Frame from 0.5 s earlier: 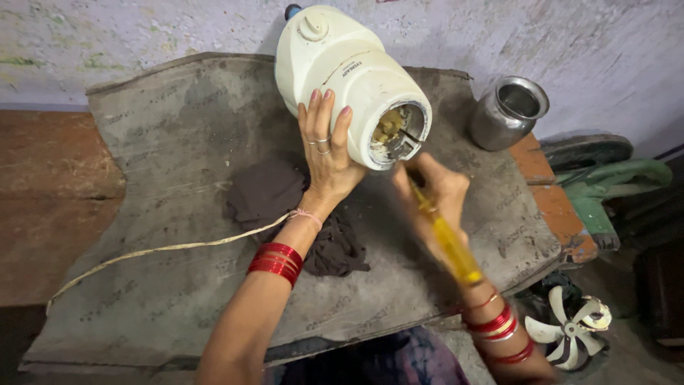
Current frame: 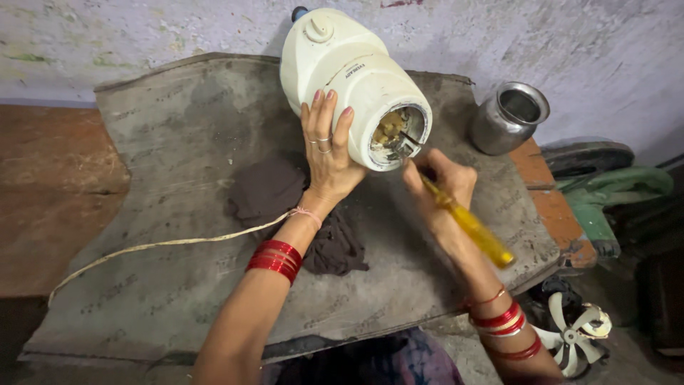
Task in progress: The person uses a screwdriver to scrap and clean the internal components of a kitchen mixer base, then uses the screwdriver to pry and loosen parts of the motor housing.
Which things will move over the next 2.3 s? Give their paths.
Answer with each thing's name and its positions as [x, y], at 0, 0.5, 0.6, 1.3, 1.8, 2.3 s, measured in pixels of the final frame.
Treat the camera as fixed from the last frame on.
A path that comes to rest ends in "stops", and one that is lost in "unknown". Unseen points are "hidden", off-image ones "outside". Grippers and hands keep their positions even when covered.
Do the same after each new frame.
yellow-handled screwdriver: [465, 221] [447, 219] [441, 236] [443, 224] [453, 221] [456, 223]

